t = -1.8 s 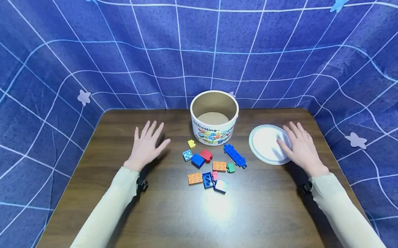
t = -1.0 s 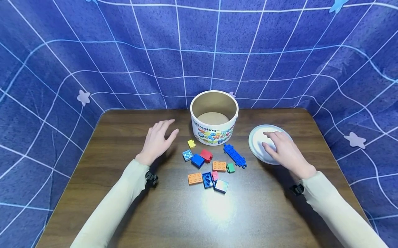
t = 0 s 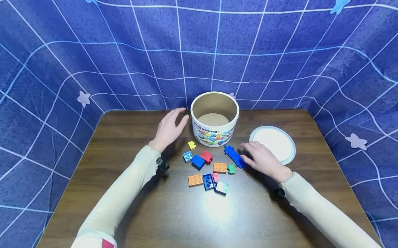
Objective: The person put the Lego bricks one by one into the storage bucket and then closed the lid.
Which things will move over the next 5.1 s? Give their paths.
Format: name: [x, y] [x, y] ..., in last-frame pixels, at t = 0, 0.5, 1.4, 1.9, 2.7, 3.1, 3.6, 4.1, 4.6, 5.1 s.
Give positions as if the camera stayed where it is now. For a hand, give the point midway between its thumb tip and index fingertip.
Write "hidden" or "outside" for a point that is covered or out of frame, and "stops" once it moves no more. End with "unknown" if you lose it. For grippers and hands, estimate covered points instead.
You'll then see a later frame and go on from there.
long blue Lego piece: [235, 157] [234, 156] [235, 155] [243, 148] [242, 114] [230, 104] [217, 101] [211, 119] hidden hidden
left hand: [182, 112] [187, 106] stops
right hand: [236, 152] [233, 156] [232, 156] [242, 150] [242, 119] [231, 108] [218, 104] [211, 105] [214, 111] [223, 120]

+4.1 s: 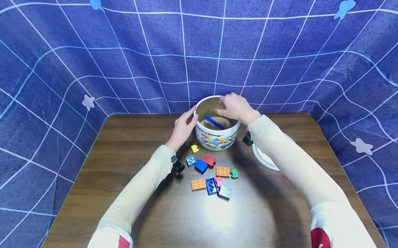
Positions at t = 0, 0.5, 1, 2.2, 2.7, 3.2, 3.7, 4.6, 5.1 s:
small green Lego brick: [234, 174] [234, 174] [234, 174] [234, 174] [235, 173] [235, 171] [238, 162] [234, 131] [224, 115]
right hand: [214, 108] [218, 114] [226, 124] [233, 168] [230, 173] [232, 171] [235, 163] [230, 133] [221, 117]

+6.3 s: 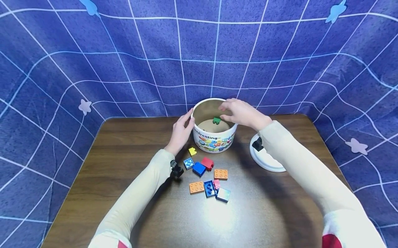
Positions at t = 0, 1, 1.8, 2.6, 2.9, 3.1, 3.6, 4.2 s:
orange Lego brick: [221, 174] [221, 174] [221, 174] [221, 174] [221, 174] [222, 173] [224, 170] [223, 161]
right hand: [216, 114] [222, 140] [222, 165] [219, 175] [219, 174] [219, 174] [222, 171] [221, 161]

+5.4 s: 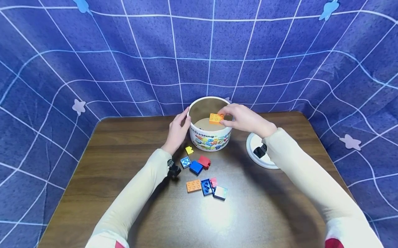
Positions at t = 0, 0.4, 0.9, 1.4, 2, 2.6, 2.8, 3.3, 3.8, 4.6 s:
orange Lego brick: [216, 118] [215, 112] [210, 112] [203, 122] stops
glossy blue square Lego brick: [220, 193] [220, 193] [220, 193] [220, 193] [220, 193] [220, 193] [220, 193] [220, 193] [220, 193] [223, 185]
right hand: [215, 119] [213, 113] [209, 111] [211, 116] [216, 132] [219, 154] [219, 163] [216, 182] [214, 193] [218, 186]

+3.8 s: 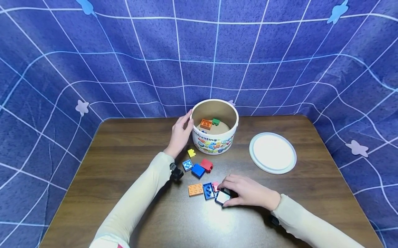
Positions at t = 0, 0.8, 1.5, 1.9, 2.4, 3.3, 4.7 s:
glossy blue square Lego brick: [223, 198] [226, 189] [229, 171] [226, 151] [224, 126] [220, 113] hidden
right hand: [216, 198] [221, 190] [225, 172] [221, 152] [219, 128] [216, 113] [215, 135]

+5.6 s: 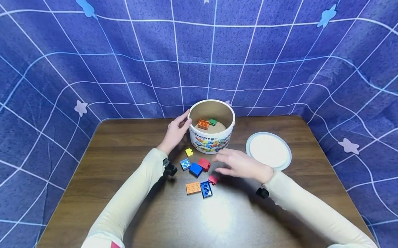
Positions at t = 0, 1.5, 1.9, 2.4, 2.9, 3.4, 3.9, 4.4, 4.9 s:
small red Lego brick: [213, 180] [213, 180] [216, 174] [217, 159] [220, 137] [217, 119] [213, 112] [213, 127] [213, 127]
right hand: [210, 167] [208, 181] [211, 174] [212, 161] [215, 139] [213, 121] [209, 114] [210, 113] [213, 119]

